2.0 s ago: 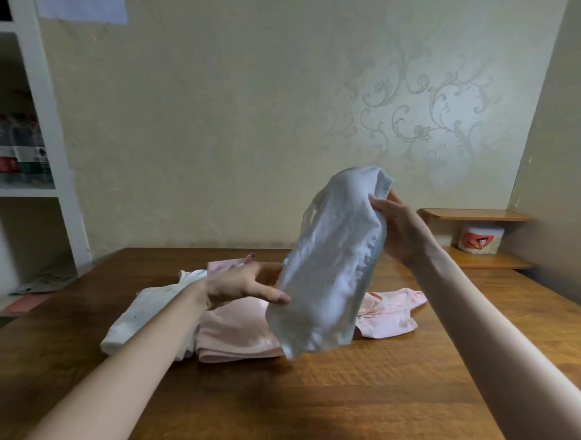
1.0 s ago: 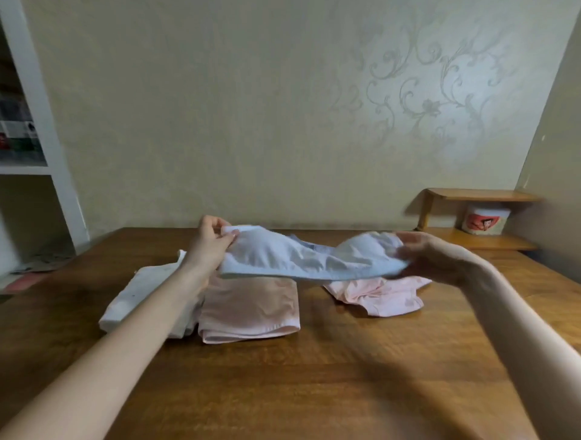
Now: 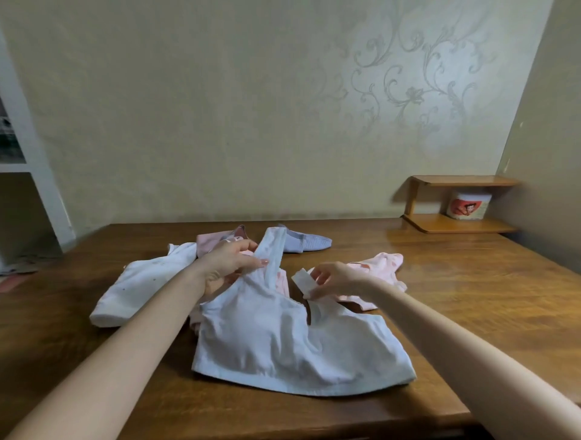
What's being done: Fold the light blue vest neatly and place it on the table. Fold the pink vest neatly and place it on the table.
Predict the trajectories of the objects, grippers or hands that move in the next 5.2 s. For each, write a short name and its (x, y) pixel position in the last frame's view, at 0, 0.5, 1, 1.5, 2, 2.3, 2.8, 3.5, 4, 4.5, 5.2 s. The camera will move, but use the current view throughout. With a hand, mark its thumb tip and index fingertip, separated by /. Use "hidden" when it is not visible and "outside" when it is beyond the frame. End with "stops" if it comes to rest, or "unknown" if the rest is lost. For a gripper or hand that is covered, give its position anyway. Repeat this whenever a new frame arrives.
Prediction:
light blue vest: (301, 343) (293, 319) (287, 320) (300, 329) (287, 255) (265, 256) (248, 270) (120, 208) (144, 307) (132, 320) (145, 315)
left hand: (269, 266)/(267, 254) (232, 232)/(234, 233) (310, 349)/(302, 317) (315, 355)/(304, 316) (233, 213)/(253, 220) (236, 197)/(257, 221) (196, 245)/(240, 256) (133, 247)/(115, 200) (90, 287)/(85, 279) (93, 317)/(84, 334) (96, 308)/(91, 306)
right hand: (308, 297)/(310, 286) (349, 258)/(349, 255) (281, 296)/(295, 291) (294, 314)/(301, 309) (296, 219)/(283, 212) (279, 220)/(271, 219) (244, 232)/(249, 235) (221, 216)/(205, 236) (201, 295)/(176, 265) (183, 307)/(172, 281) (253, 233)/(248, 234)

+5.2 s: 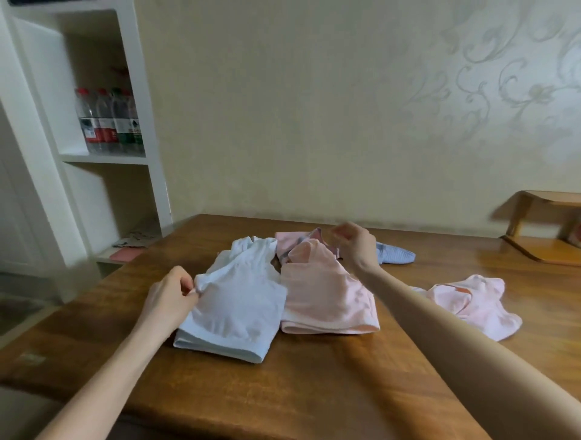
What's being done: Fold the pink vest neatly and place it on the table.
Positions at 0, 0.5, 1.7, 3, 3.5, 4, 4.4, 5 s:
light blue vest: (236, 304) (260, 319) stops
pink vest: (325, 295) (332, 296) (367, 311) stops
ribbed pink underwear with gray waistband: (295, 242) (295, 242) (468, 302) (473, 282) (477, 256) (492, 257) (481, 394) (522, 323)
left hand: (196, 289)/(192, 286) (316, 300)/(326, 289) (469, 235)/(441, 224) (383, 200)/(367, 202) (376, 180)/(372, 174) (371, 187)/(369, 182) (356, 340)/(371, 339) (451, 302)/(452, 279)
right hand: (335, 238)/(330, 238) (343, 256)/(338, 258) (469, 225)/(454, 210) (548, 217)/(548, 223) outside outside outside (527, 178)/(567, 181)

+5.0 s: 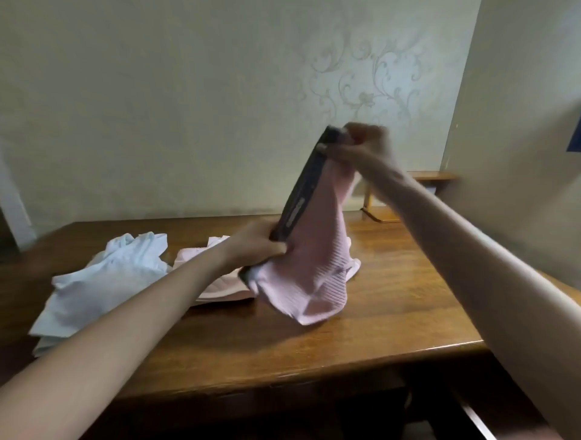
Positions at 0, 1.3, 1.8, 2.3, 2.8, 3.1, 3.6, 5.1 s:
ribbed pink underwear with gray waistband: (309, 245) (307, 298) (295, 291) (324, 294) (308, 283) (315, 285) (308, 282) (297, 293)
left hand: (292, 250)/(294, 235) (262, 259)/(249, 259) (238, 270)/(244, 268) (297, 284)/(312, 279) (292, 277)/(301, 269) (289, 316)/(286, 298) (284, 310)/(287, 299) (287, 301)/(288, 295)
right hand: (320, 153)/(335, 153) (322, 289)/(330, 300) (311, 278)/(303, 286) (345, 289)/(356, 277) (323, 267)/(324, 268) (319, 259)/(330, 261) (312, 267)/(314, 262) (292, 308)/(279, 273)

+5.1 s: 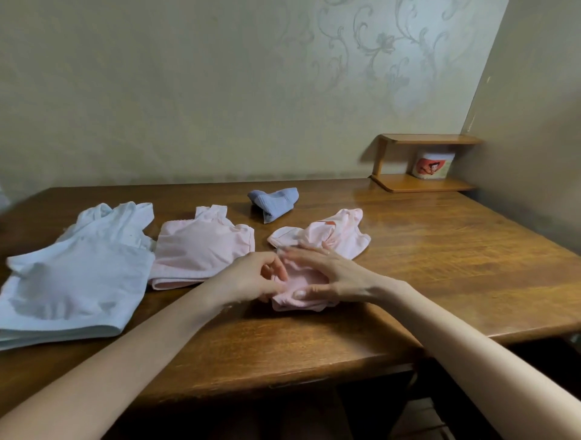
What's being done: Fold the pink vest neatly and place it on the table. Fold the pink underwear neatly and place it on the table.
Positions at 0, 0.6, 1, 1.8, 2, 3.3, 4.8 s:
light pink underwear with small print: (327, 234) (331, 234) (301, 190) (281, 217) (274, 209) (269, 203) (241, 193)
left hand: (289, 285)/(290, 278) (315, 294)/(328, 269) (289, 181)/(282, 178) (275, 162)/(286, 157) (217, 183)/(233, 170) (170, 119)/(193, 125) (147, 111)/(186, 98)
right hand: (294, 292)/(280, 251) (344, 214)/(342, 215) (330, 160)/(316, 163) (297, 212)/(281, 206) (307, 202)/(300, 188) (349, 164)/(350, 171) (317, 189)/(332, 196)

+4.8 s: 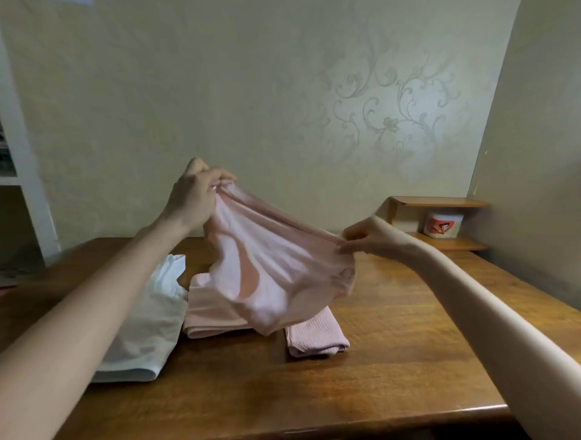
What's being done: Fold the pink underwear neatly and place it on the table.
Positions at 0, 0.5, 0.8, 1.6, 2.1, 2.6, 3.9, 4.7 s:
light pink underwear with small print: (277, 259) (315, 264) (298, 259) (259, 302) (286, 282) (298, 276) (320, 321) (316, 367)
left hand: (200, 186)/(231, 177) (236, 232)/(239, 225) (216, 198)/(203, 198) (241, 214)/(243, 216) (207, 234)/(207, 233) (197, 191)/(192, 196) (222, 243)/(226, 239) (285, 423)/(302, 415)
right hand: (335, 251)/(347, 257) (369, 211)/(363, 215) (390, 210)/(383, 214) (301, 294)/(301, 282) (371, 221)/(373, 232) (388, 227)/(382, 228) (408, 245)/(410, 237) (340, 420)/(333, 410)

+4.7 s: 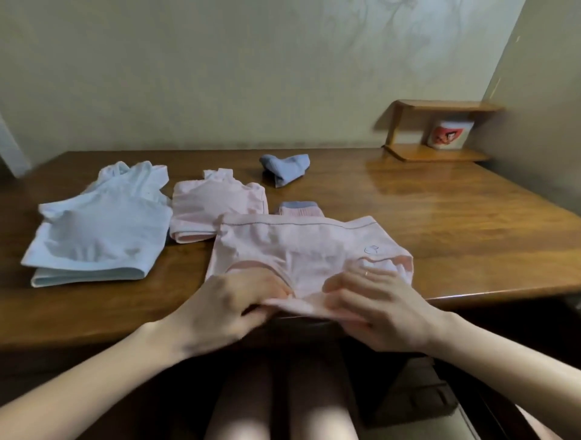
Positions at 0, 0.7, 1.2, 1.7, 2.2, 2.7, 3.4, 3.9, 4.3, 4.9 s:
light pink underwear with small print: (309, 261) (298, 241) (334, 243) (339, 244) (305, 245) (301, 243) (300, 238) (299, 238) (304, 224) (306, 234)
left hand: (277, 309)/(294, 302) (221, 217)/(224, 212) (322, 213)/(318, 204) (311, 262)/(334, 242) (287, 199)/(273, 196) (285, 231)/(259, 216) (245, 271)/(263, 256) (282, 230)/(268, 212) (287, 226)/(294, 213) (317, 264)/(331, 217)
right hand: (331, 306)/(324, 298) (291, 247)/(273, 233) (365, 202)/(366, 197) (369, 231)/(370, 211) (299, 201)/(293, 190) (300, 229)/(294, 200) (332, 262)/(333, 256) (319, 234)/(327, 226) (327, 226)/(310, 212) (284, 178)/(279, 177)

